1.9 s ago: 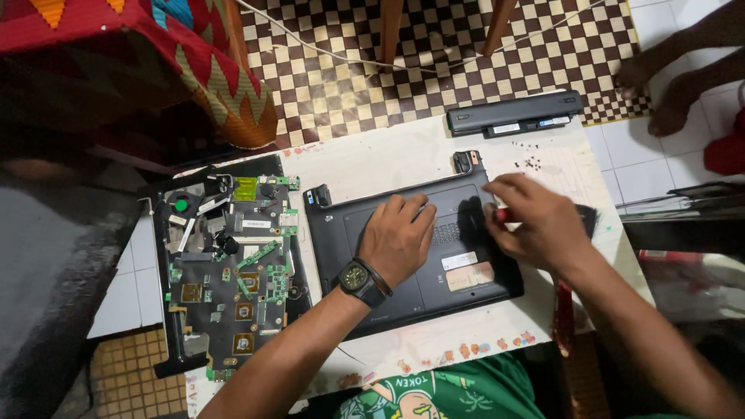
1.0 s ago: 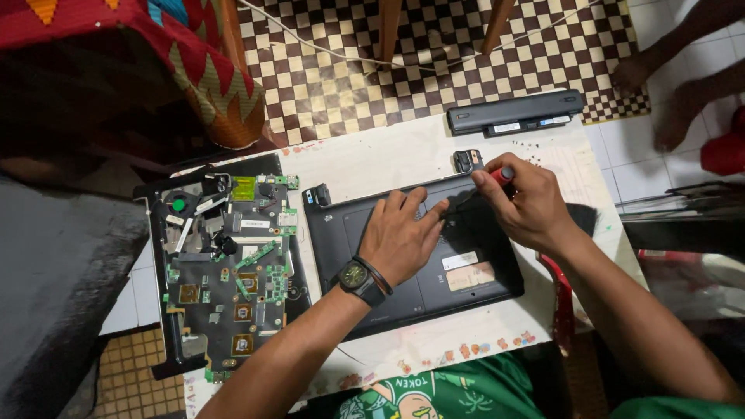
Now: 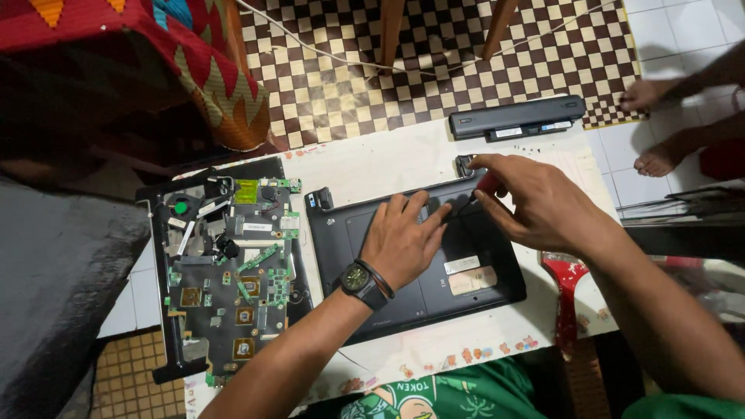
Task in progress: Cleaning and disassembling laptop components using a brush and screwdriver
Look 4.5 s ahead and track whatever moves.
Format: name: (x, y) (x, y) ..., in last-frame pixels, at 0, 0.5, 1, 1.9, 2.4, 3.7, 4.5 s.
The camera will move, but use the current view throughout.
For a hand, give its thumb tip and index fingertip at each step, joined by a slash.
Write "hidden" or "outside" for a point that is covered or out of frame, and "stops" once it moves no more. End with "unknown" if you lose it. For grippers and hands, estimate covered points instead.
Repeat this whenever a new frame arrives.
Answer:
red-handled screwdriver: (482, 190) (475, 195) (474, 191) (471, 185) (472, 186) (475, 197) (470, 202)
left hand: (443, 226)/(447, 207) (443, 228)/(448, 209) (449, 231)/(442, 207) (475, 199)/(484, 159) (473, 208)/(481, 171) (443, 218)/(450, 206) (445, 216)/(450, 208)
right hand: (481, 200)/(470, 164) (489, 194)/(455, 165) (446, 182)/(492, 192) (481, 203)/(482, 186) (476, 196)/(476, 188) (482, 191)/(486, 193) (474, 207)/(456, 190)

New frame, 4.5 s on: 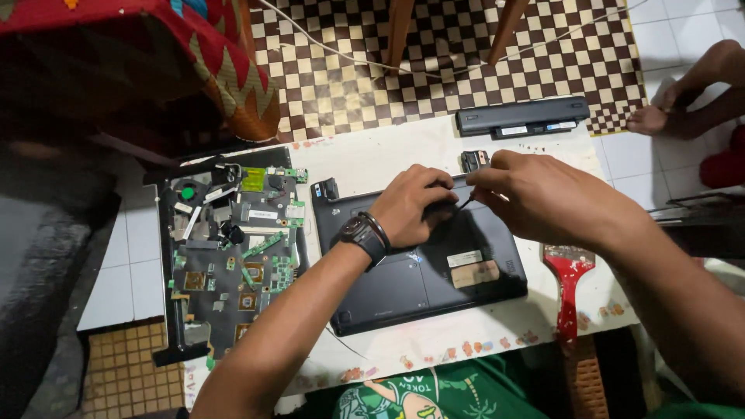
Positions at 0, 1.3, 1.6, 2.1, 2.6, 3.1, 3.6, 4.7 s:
red-handled screwdriver: (475, 193) (470, 190) (471, 194) (496, 190) (643, 262) (582, 283) hidden hidden
red-handled paintbrush: (568, 263) (568, 263) (568, 263) (568, 263) (568, 263) (565, 258) (489, 243) (385, 267)
left hand: (449, 210)/(454, 202) (449, 211)/(453, 201) (448, 211)/(453, 202) (444, 219)/(453, 203) (394, 345)/(391, 287) (385, 355)/(367, 305) (384, 353)/(368, 306) (380, 358)/(366, 309)
right hand: (479, 198)/(462, 182) (477, 195)/(477, 191) (476, 195)/(481, 191) (514, 204)/(501, 173) (647, 264)/(636, 244) (549, 291)/(585, 302) (506, 279)/(520, 277) (424, 260)/(433, 255)

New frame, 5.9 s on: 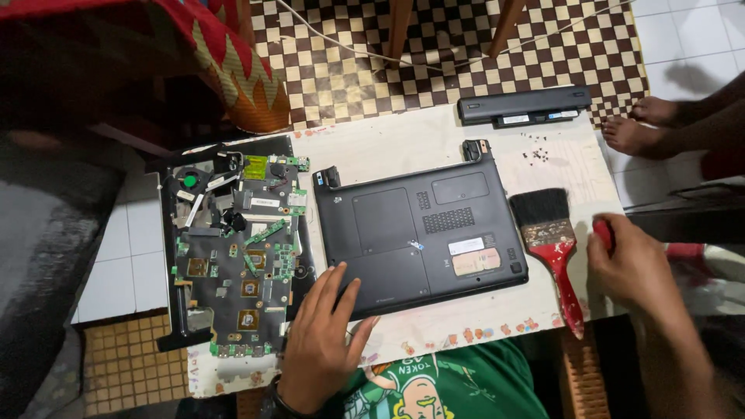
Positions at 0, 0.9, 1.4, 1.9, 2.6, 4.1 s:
red-handled screwdriver: (602, 235) (581, 227) stops
left hand: (374, 319)/(359, 280) (373, 317)/(357, 279) (378, 319)/(351, 271) (384, 324)/(362, 279) (333, 264)/(344, 244) (355, 248)/(316, 209)
right hand: (590, 238)/(596, 220) (598, 204)/(602, 211) (500, 239)/(528, 228) (513, 226)/(524, 206) (534, 213)/(520, 212) (484, 185)/(500, 161)

